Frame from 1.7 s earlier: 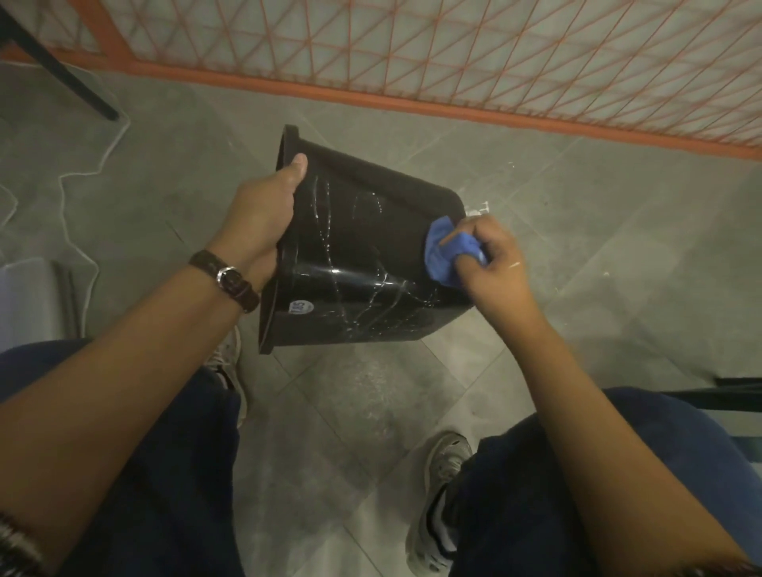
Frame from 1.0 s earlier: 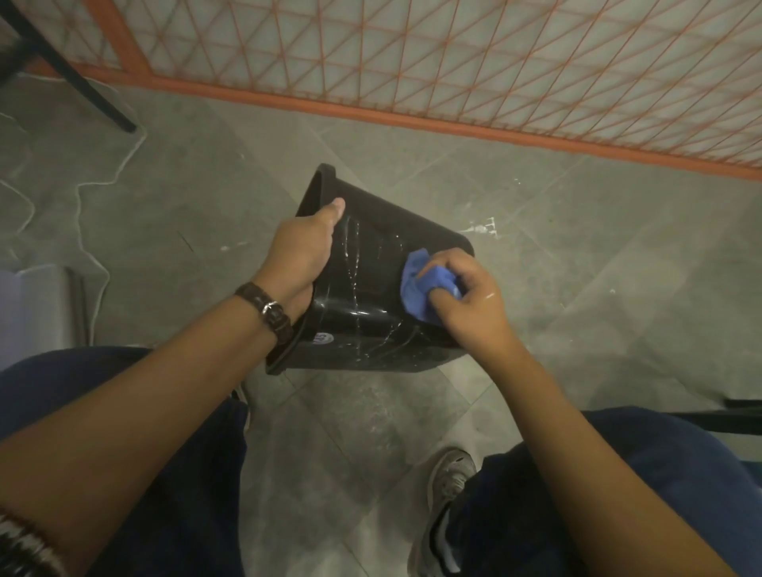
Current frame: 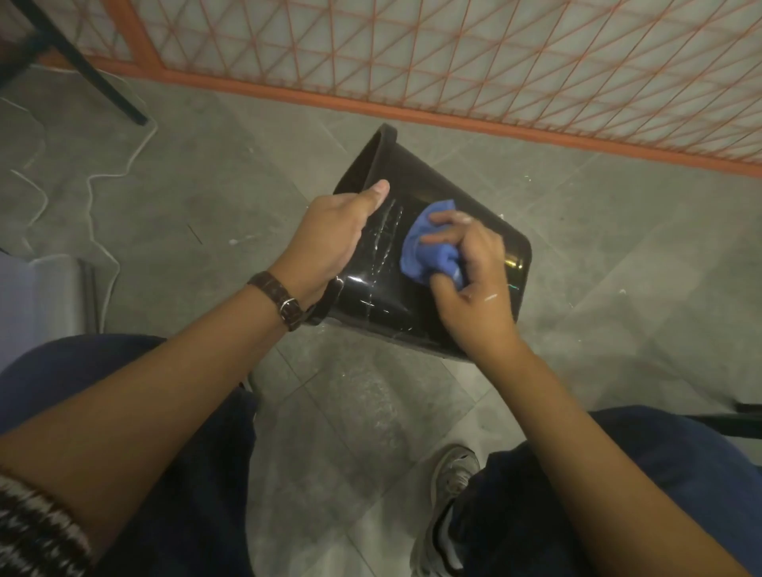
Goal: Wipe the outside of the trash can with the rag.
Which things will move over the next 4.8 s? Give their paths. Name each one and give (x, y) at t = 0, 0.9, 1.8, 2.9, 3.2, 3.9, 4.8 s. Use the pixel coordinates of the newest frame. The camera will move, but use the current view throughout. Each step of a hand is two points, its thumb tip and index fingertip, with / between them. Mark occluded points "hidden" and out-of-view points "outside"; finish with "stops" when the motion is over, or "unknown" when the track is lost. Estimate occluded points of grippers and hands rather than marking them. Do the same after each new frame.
black plastic trash can: (419, 250) (416, 258) (401, 264) (383, 247) (383, 256) (381, 272) (376, 201)
blue cloth rag: (430, 246) (423, 255) (390, 253) (489, 293) (510, 311) (527, 279) (510, 255)
left hand: (397, 180)/(380, 201) (393, 180)/(379, 205) (399, 202)/(403, 233) (341, 157)/(353, 186) (335, 150)/(355, 171) (341, 144)/(355, 180) (276, 126)/(306, 149)
right hand: (440, 264)/(425, 248) (433, 264)/(420, 254) (394, 264)/(381, 243) (495, 296)/(481, 288) (519, 294)/(516, 294) (537, 264)/(510, 263) (515, 259)/(522, 244)

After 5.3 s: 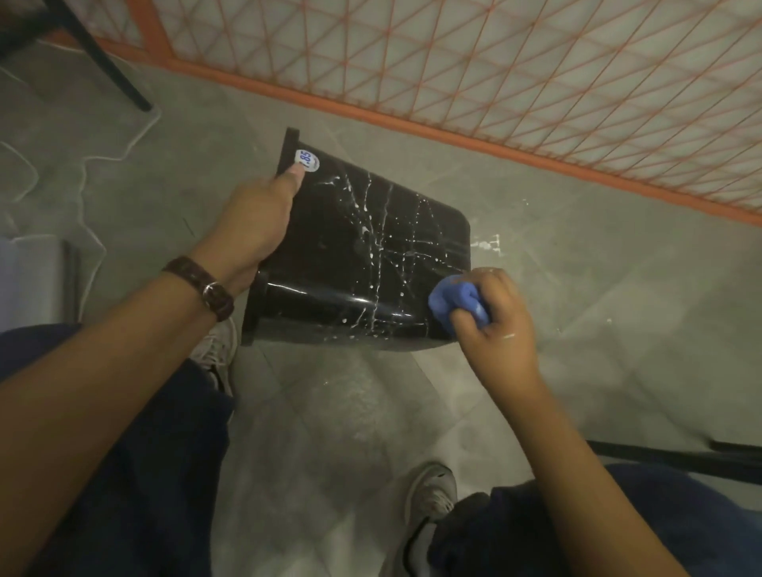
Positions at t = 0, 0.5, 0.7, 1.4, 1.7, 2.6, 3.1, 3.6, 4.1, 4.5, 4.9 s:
black plastic trash can: (355, 250) (379, 242) (380, 249) (378, 252) (385, 256) (394, 255) (403, 248) (405, 256) (400, 261) (398, 261) (403, 270)
blue cloth rag: (456, 301) (466, 282) (470, 293) (447, 297) (451, 294) (486, 284) (501, 271) (477, 275) (457, 284) (464, 280) (475, 263)
left hand: (301, 160)/(317, 195) (319, 158)/(329, 195) (326, 169)/(337, 203) (326, 177)/(342, 200) (335, 183)/(351, 206) (345, 198)/(355, 204) (356, 196)/(369, 190) (363, 204)/(377, 206) (362, 206)/(375, 208) (358, 209)/(373, 205) (364, 216)/(384, 215)
right hand: (465, 304)/(462, 300) (471, 296)/(465, 275) (477, 299)/(472, 292) (456, 307)/(447, 300) (459, 306)/(452, 293) (495, 292)/(490, 289) (512, 283)/(508, 268) (487, 290)/(476, 269) (465, 288)/(460, 284) (468, 286)/(468, 283) (480, 275)/(472, 264)

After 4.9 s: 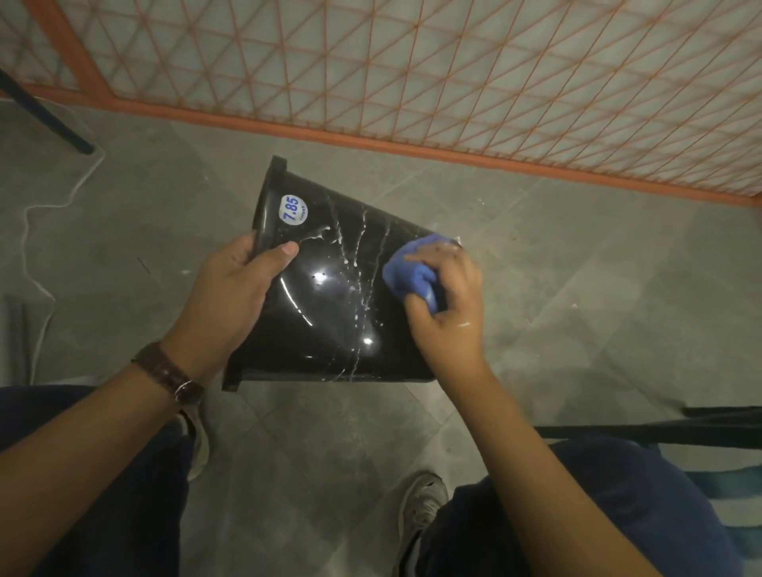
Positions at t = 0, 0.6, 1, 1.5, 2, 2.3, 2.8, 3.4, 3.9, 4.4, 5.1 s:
black plastic trash can: (338, 285) (354, 288) (353, 304) (349, 306) (347, 324) (346, 339) (349, 342) (347, 354) (346, 343) (340, 317) (333, 314)
blue cloth rag: (412, 270) (472, 264) (441, 246) (434, 256) (429, 251) (399, 246) (374, 283) (353, 295) (363, 285) (354, 294) (397, 295)
left hand: (292, 238)/(310, 235) (301, 246)/(323, 247) (338, 285)/(352, 277) (317, 261)/(336, 258) (344, 282)/(345, 289) (353, 295)/(341, 317) (336, 268)/(337, 282) (341, 257)/(336, 290) (328, 247)/(327, 281) (303, 242)/(314, 255) (298, 248)/(311, 246)
right hand: (417, 281)/(410, 271) (474, 267)/(477, 249) (444, 251)/(445, 250) (435, 260)/(431, 255) (432, 260)/(428, 248) (401, 252)/(401, 254) (380, 285)/(359, 274) (357, 302)/(335, 286) (363, 287)/(354, 266) (364, 295)/(352, 282) (406, 289)/(392, 282)

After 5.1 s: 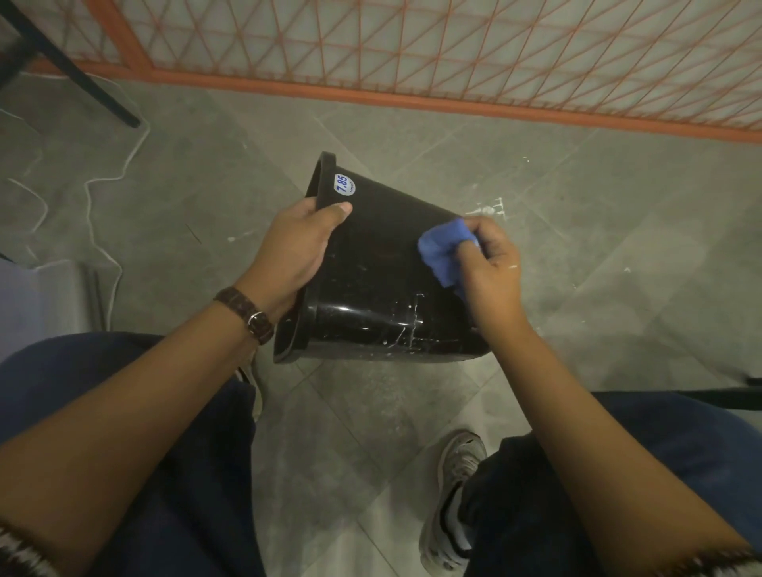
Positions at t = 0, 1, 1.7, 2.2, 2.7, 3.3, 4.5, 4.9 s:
black plastic trash can: (383, 269) (371, 263) (363, 249) (381, 260) (377, 244) (361, 249) (378, 283) (357, 257)
blue cloth rag: (446, 250) (423, 275) (400, 217) (369, 260) (417, 267) (502, 267) (495, 227) (478, 248)
left hand: (348, 203)/(361, 200) (342, 191)/(359, 197) (385, 191)/(392, 217) (349, 177)/(350, 208) (317, 161)/(343, 180) (282, 152)/(302, 164) (311, 178)/(326, 196) (273, 154)/(298, 175)
right hand: (456, 244)/(442, 236) (437, 268)/(414, 256) (407, 210)/(396, 188) (379, 278)/(347, 260) (433, 283)/(406, 278) (517, 250)/(515, 263) (494, 235)/(497, 216) (479, 262)/(480, 242)

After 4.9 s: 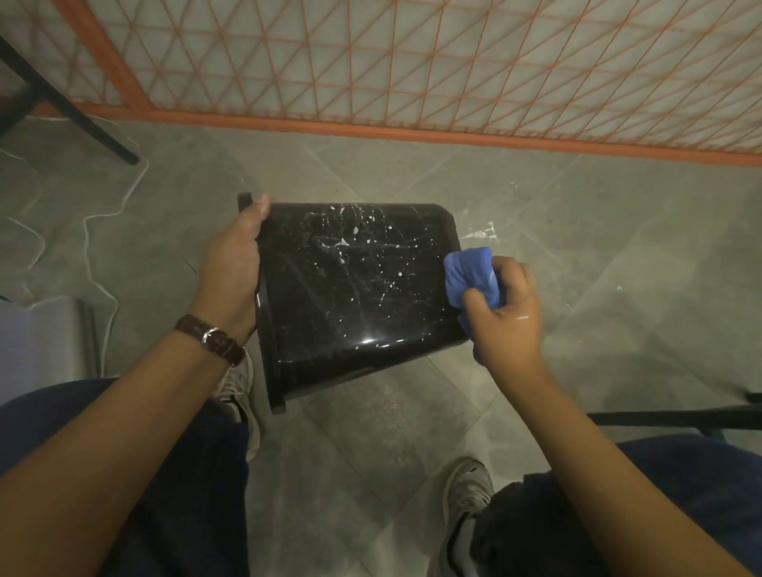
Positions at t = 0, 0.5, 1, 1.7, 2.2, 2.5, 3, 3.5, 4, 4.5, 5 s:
black plastic trash can: (355, 293) (345, 285) (355, 286) (358, 281) (353, 283) (357, 287) (359, 287) (362, 284) (364, 292) (347, 301) (334, 293)
blue cloth rag: (472, 280) (431, 304) (449, 292) (423, 293) (444, 271) (474, 272) (470, 273) (473, 266) (478, 269) (429, 268) (430, 262)
left hand: (272, 197)/(296, 216) (268, 185)/(294, 210) (281, 192)/(307, 215) (300, 192)/(327, 206) (311, 199)/(334, 210) (309, 205)/(331, 218) (316, 206)/(336, 225) (320, 203)/(336, 232) (337, 217)/(357, 242) (351, 232)/(356, 282) (363, 233)/(355, 271)
right hand: (473, 293)/(474, 274) (435, 308)/(430, 300) (452, 295)/(452, 286) (426, 300)/(429, 290) (437, 270)/(457, 245) (470, 265)/(483, 248) (464, 268)/(472, 258) (470, 267)/(478, 260) (474, 266)/(495, 243) (430, 270)/(425, 239) (427, 267)/(438, 234)

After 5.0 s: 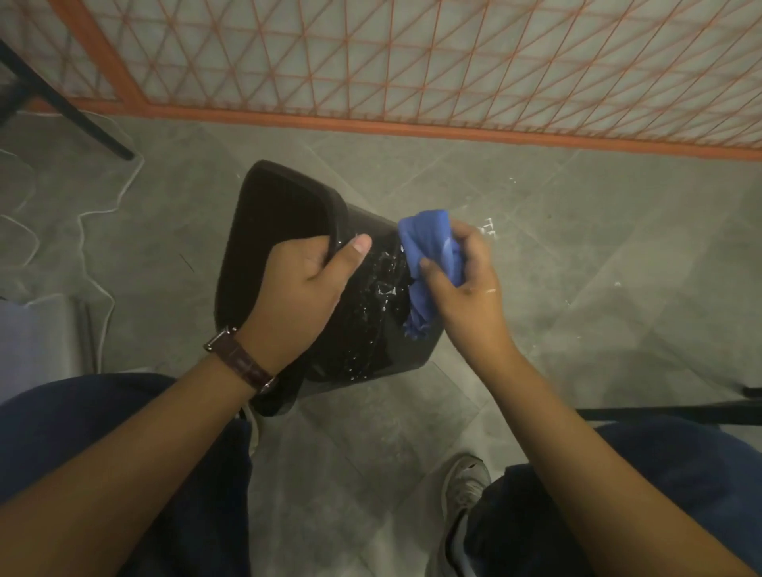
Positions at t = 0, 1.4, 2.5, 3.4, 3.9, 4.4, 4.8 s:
black plastic trash can: (331, 290) (350, 310) (364, 305) (325, 252) (330, 294) (358, 318) (364, 315)
blue cloth rag: (429, 258) (385, 273) (410, 264) (421, 249) (387, 257) (354, 289) (346, 337)
left hand: (360, 229)/(353, 268) (340, 217)/(342, 272) (315, 207)/(346, 237) (389, 283)/(366, 311) (363, 261)/(363, 294) (316, 233)/(314, 281) (313, 222)/(303, 268)
right hand: (425, 264)/(436, 230) (395, 286)/(384, 241) (417, 275)/(405, 239) (427, 241)/(412, 236) (391, 270)/(375, 236) (359, 318)/(337, 290) (371, 360)/(327, 353)

